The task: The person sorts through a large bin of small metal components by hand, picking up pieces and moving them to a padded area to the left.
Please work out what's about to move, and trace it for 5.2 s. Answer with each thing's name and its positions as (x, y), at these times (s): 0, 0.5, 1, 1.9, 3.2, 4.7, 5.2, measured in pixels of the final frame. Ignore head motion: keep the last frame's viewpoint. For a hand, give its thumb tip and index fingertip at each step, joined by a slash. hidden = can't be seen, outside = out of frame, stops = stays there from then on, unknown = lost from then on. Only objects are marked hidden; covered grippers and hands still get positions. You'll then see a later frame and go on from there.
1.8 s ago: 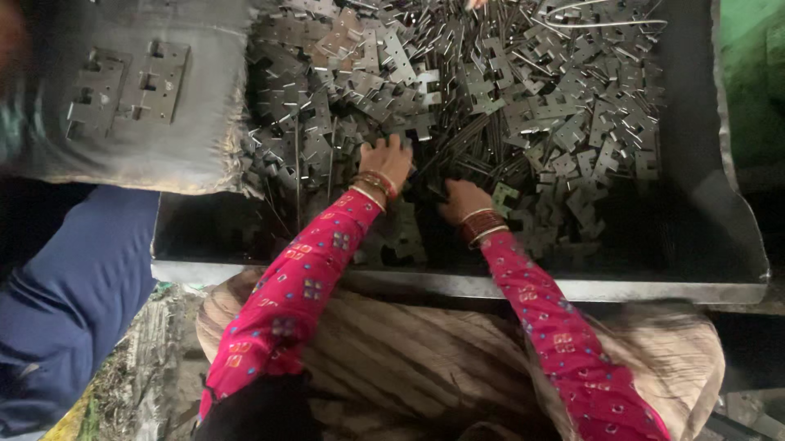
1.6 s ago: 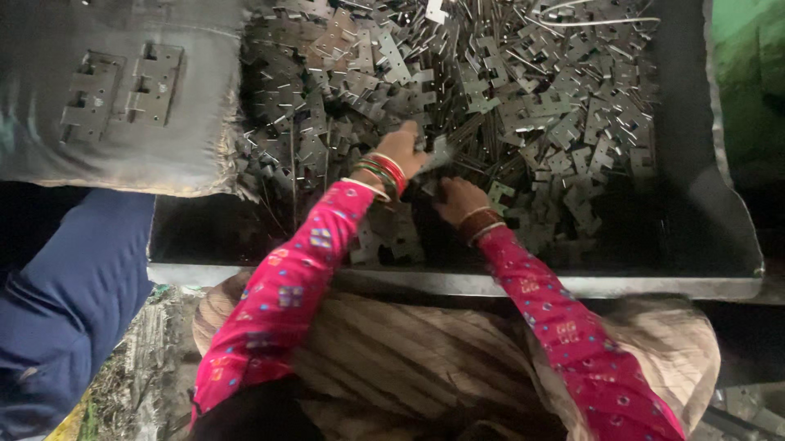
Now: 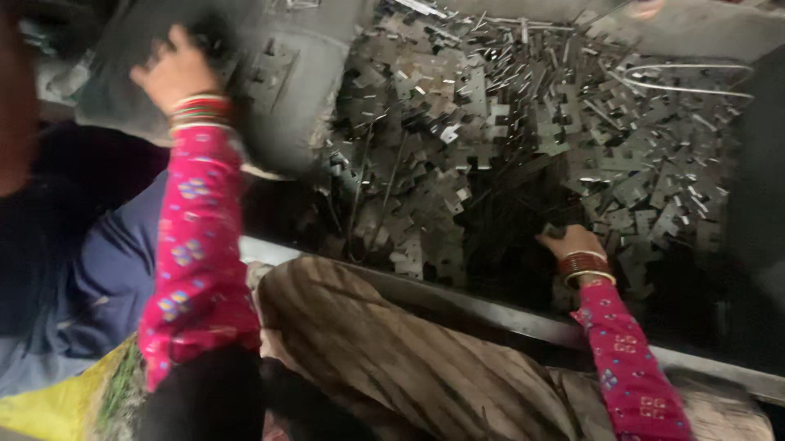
notched steel hinge leaf: (196, 44) (191, 53) (186, 62) hidden hidden hidden hidden
notched steel hinge leaf: hidden (622, 222) (515, 200) (588, 235) hidden hidden hidden
notched steel hinge leaf: hidden hidden hidden (511, 126) (200, 63) hidden hidden
notched steel hinge leaf: hidden hidden hidden hidden (566, 223) (523, 214) (243, 65)
left hand: (190, 54)/(170, 28) (479, 170)/(482, 159) (468, 186)/(468, 183) (498, 133)/(497, 116) (482, 200)/(481, 185) (530, 234)/(525, 199) (249, 68)/(239, 44)
right hand: (537, 236)/(559, 229) (639, 231)/(617, 214) (501, 206)/(518, 202) (592, 226)/(579, 223) (570, 227)/(571, 219) (557, 197)/(532, 207) (570, 210)/(591, 202)

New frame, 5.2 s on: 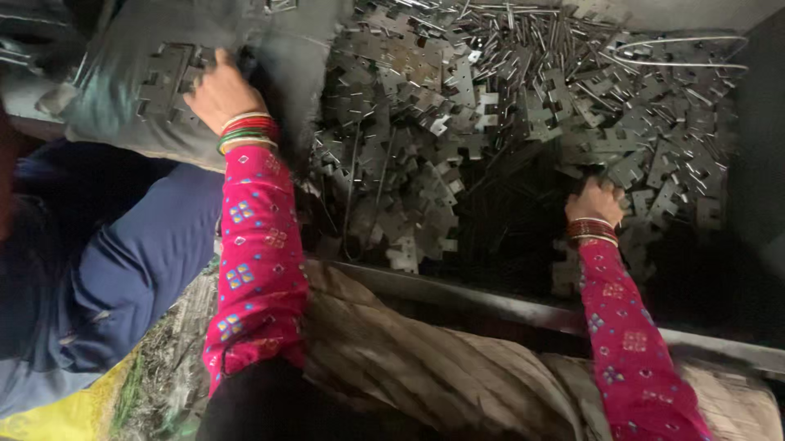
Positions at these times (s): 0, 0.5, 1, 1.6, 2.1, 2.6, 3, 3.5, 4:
notched steel hinge leaf: (228, 67) (248, 68) (248, 68) hidden hidden hidden hidden hidden hidden
notched steel hinge leaf: hidden hidden hidden (519, 190) (478, 106) (519, 187) (525, 126) (252, 59) (261, 74)
notched steel hinge leaf: hidden hidden (589, 228) (558, 214) (641, 185) (525, 199) (527, 138) (256, 63) (266, 76)
left hand: (233, 70)/(221, 45) (467, 188)/(467, 185) (452, 221)/(449, 215) (510, 190)/(515, 171) (473, 97)/(478, 96) (508, 197)/(507, 181) (503, 148)/(523, 118) (248, 49)/(249, 67) (462, 162)/(460, 166)
right hand: (567, 196)/(588, 187) (590, 184)/(603, 178) (591, 233)/(592, 219) (549, 221)/(548, 200) (624, 192)/(619, 184) (552, 201)/(542, 186) (590, 233)/(610, 227) (632, 210)/(630, 207) (712, 220)/(697, 198)

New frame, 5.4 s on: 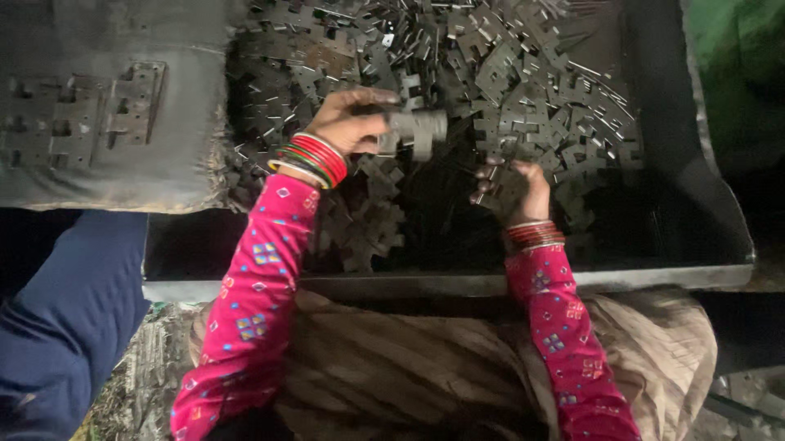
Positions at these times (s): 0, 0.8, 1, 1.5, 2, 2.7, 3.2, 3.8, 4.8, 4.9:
notched steel hinge leaf: (413, 131) (336, 57) (179, 36) (134, 113) hidden hidden hidden hidden hidden hidden
notched steel hinge leaf: (503, 184) (340, 62) (183, 40) (140, 115) hidden hidden hidden hidden hidden hidden
notched steel hinge leaf: hidden hidden hidden hidden hidden (427, 105) (457, 193) (145, 62) hidden hidden
notched steel hinge leaf: hidden hidden hidden (563, 172) (500, 176) (535, 191) (464, 200) (149, 67) hidden hidden
left hand: (387, 127)/(394, 105) (315, 99)/(311, 69) (193, 65)/(169, 39) (295, 120)/(279, 118) (386, 213)/(381, 208) (400, 130)/(410, 98) (452, 212)/(447, 179) (158, 81)/(122, 59) (414, 173)/(400, 162) (431, 155)/(419, 141)
right hand: (518, 164)/(490, 160) (494, 209)/(504, 185) (488, 214)/(503, 195) (541, 175)/(546, 155) (480, 189)/(474, 179) (534, 174)/(526, 176) (473, 183)/(460, 176) (507, 204)/(531, 200) (500, 159)/(499, 162) (477, 160)/(489, 147)

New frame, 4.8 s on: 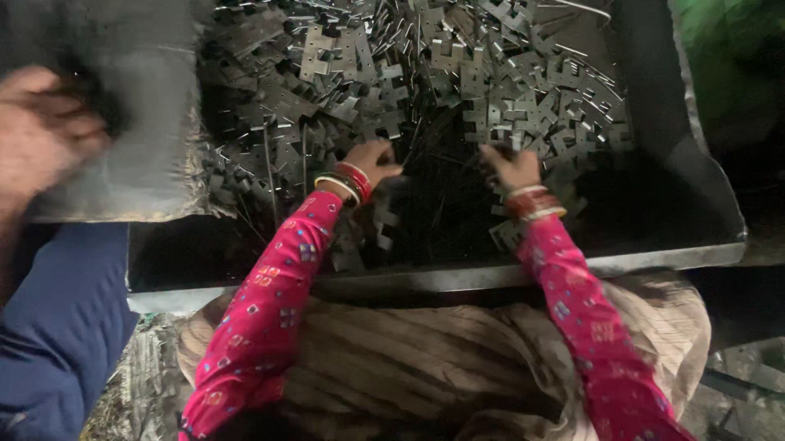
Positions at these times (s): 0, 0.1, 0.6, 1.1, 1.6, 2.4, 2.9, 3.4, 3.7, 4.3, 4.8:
notched steel hinge leaf: hidden (406, 165) (384, 97) (446, 187) (84, 43) (91, 109) stops
notched steel hinge leaf: hidden hidden hidden hidden hidden hidden (409, 153) (413, 137) (423, 155) (34, 100) (24, 117)
notched steel hinge leaf: hidden hidden hidden hidden hidden (551, 166) (461, 165) (488, 189) (430, 174) (40, 103) (30, 119)
left hand: (401, 169)/(386, 159) (417, 150)/(403, 137) (376, 104)/(362, 78) (450, 201)/(442, 171) (97, 83)/(86, 90) (392, 172)/(392, 165) (414, 130)/(413, 131) (416, 141)/(412, 131) (413, 170)/(412, 155) (22, 113)/(14, 105) (385, 186)/(382, 180)
right hand: (487, 151)/(486, 154) (464, 152)/(475, 138) (473, 154)/(491, 138) (463, 177)/(446, 178) (502, 198)/(512, 178) (596, 133)/(545, 145) (461, 182)/(471, 168) (507, 169)/(486, 175) (454, 173)/(446, 165) (494, 214)/(496, 192) (601, 145)/(551, 132)

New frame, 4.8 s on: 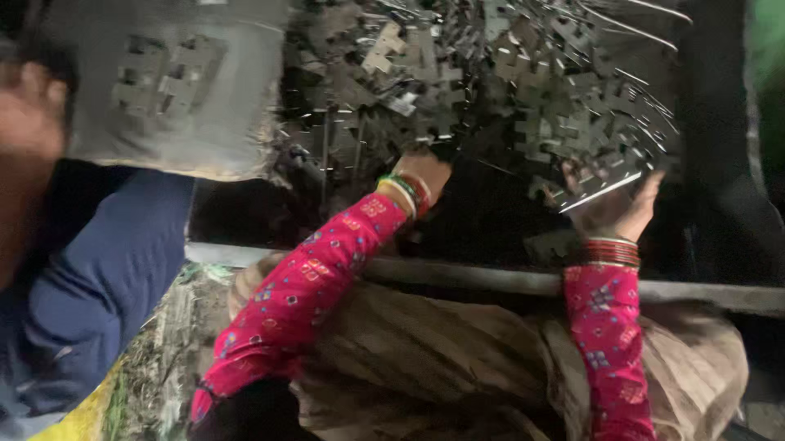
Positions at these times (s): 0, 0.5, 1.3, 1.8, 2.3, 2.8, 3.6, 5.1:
notched steel hinge leaf: hidden hidden (443, 185) (484, 163) (448, 93) (94, 63) hidden hidden
notched steel hinge leaf: (607, 190) (584, 192) (554, 196) (530, 206) (446, 106) (101, 66) hidden hidden
notched steel hinge leaf: hidden hidden hidden hidden hidden hidden (631, 184) (489, 171)
left hand: (437, 187)/(435, 182) (429, 205)/(432, 192) (461, 168)/(455, 149) (476, 172)/(480, 148) (422, 115)/(416, 87) (94, 80)/(65, 53) (409, 200)/(403, 202) (470, 186)/(466, 169)
right hand: (663, 177)/(612, 159) (469, 234)/(479, 224) (532, 201)/(542, 197) (531, 202)/(525, 196) (510, 189)/(533, 180) (524, 200)/(544, 189) (627, 189)/(626, 166) (498, 184)/(488, 176)

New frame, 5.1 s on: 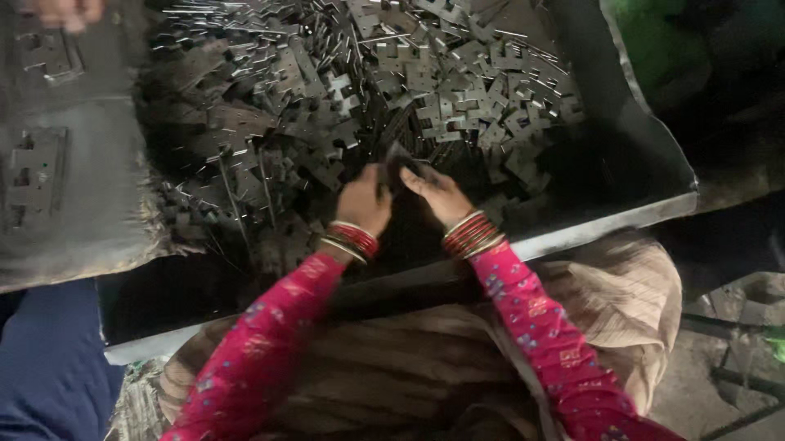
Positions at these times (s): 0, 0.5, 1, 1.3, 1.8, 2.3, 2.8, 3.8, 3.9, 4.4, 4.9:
notched steel hinge leaf: (400, 165) (390, 148) (255, 112) (17, 135) (41, 155) (63, 173) (63, 173) hidden hidden hidden hidden
notched steel hinge leaf: hidden hidden hidden hidden hidden (460, 166) (442, 187) (195, 87) (86, 117) (62, 180) (62, 180)
left hand: (386, 185)/(379, 170) (376, 170)/(373, 147) (246, 153)/(242, 127) (28, 182)/(7, 166) (41, 143)/(22, 141) (347, 200)/(348, 198) (363, 203)/(357, 189) (197, 134)/(172, 104) (98, 149)/(76, 133) (269, 158)/(256, 156) (341, 228)/(337, 224)
right hand: (410, 177)/(403, 169) (516, 180)/(531, 167) (409, 223)/(414, 195) (423, 224)/(405, 209) (428, 213)/(408, 206) (442, 175)/(443, 170) (430, 203)/(428, 199) (502, 173)/(519, 159) (499, 176)/(517, 157) (510, 163)/(518, 153) (429, 189)/(433, 175)

